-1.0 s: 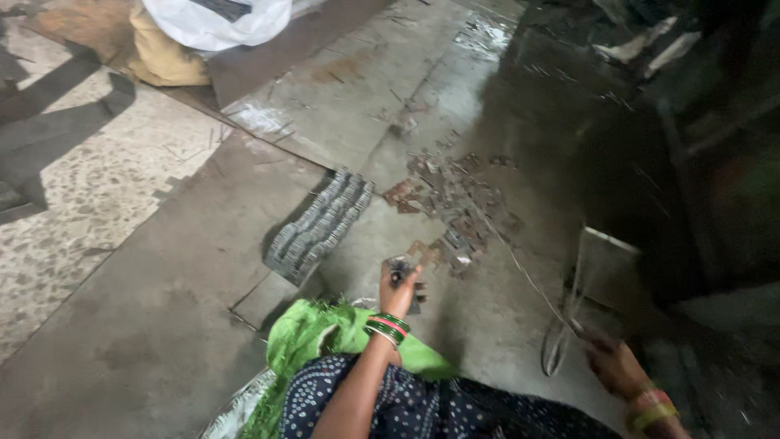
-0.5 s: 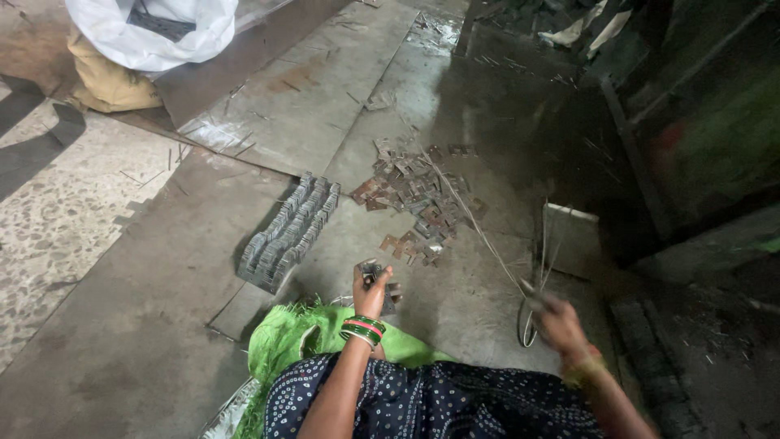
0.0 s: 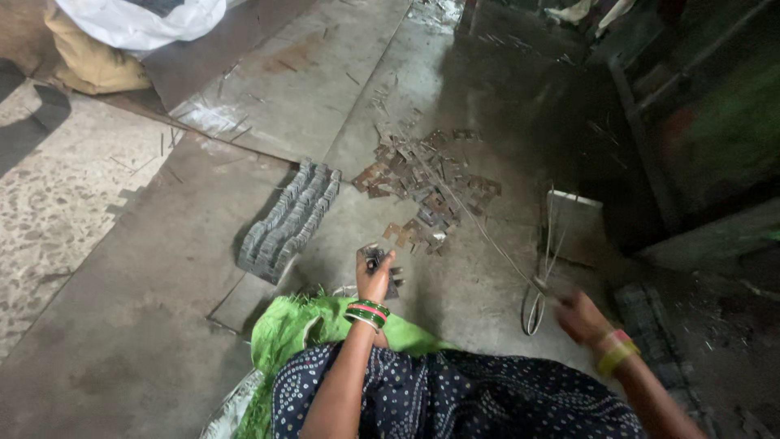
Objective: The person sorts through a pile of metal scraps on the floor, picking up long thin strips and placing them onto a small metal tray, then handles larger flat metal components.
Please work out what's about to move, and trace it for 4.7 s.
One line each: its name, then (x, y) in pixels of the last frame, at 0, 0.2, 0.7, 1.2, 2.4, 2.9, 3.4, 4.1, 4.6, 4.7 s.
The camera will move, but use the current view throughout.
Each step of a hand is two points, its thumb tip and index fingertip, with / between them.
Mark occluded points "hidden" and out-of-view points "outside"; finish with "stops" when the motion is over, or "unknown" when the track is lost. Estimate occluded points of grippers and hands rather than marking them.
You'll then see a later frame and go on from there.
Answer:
long thin metal rod with handle: (485, 234) (529, 305) (521, 295) (480, 223) (585, 380) (463, 222) (568, 371) (637, 389) (505, 219) (486, 207)
pile of rusty metal scraps: (424, 189) (427, 186) (437, 194) (430, 194) (441, 202) stops
left hand: (392, 254)/(378, 248) (394, 256)/(379, 249) (390, 261)/(375, 253) (393, 261)/(379, 254) (399, 265)/(385, 257) (395, 264)/(381, 258) (397, 267)/(383, 260) (398, 269)/(382, 262) (394, 266)/(381, 259) (394, 264)/(381, 257)
right hand: (557, 306)/(551, 295) (621, 397)/(613, 391) (605, 398)/(597, 383) (530, 286)/(524, 278) outside/(634, 424) (522, 301)/(513, 288) outside outside (555, 288)/(548, 275) (532, 262)/(526, 257)

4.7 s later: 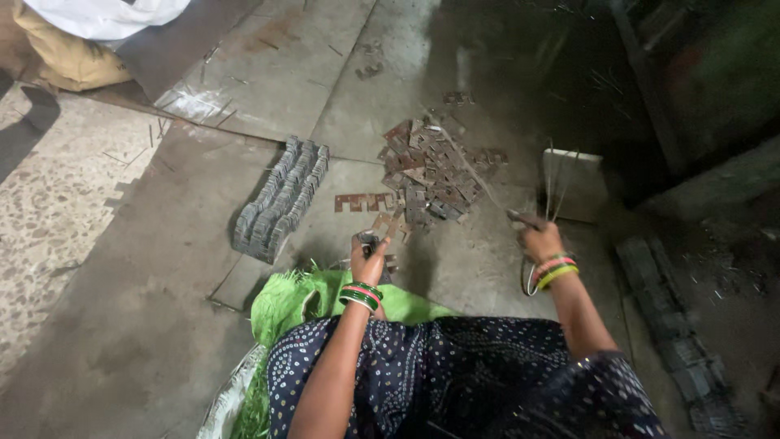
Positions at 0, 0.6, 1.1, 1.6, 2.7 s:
long thin metal rod with handle: (478, 177) (461, 157) (585, 343) (588, 327) (534, 236)
small stack of E-shaped metal plates: (373, 251) (376, 245) (386, 251) stops
left hand: (387, 239)/(373, 233) (390, 238)/(377, 231) (399, 239)/(388, 234) stops
right hand: (526, 230)/(520, 225) (505, 206)/(501, 199) (641, 403)/(631, 396) (650, 414)/(643, 404) (603, 362)/(601, 343)

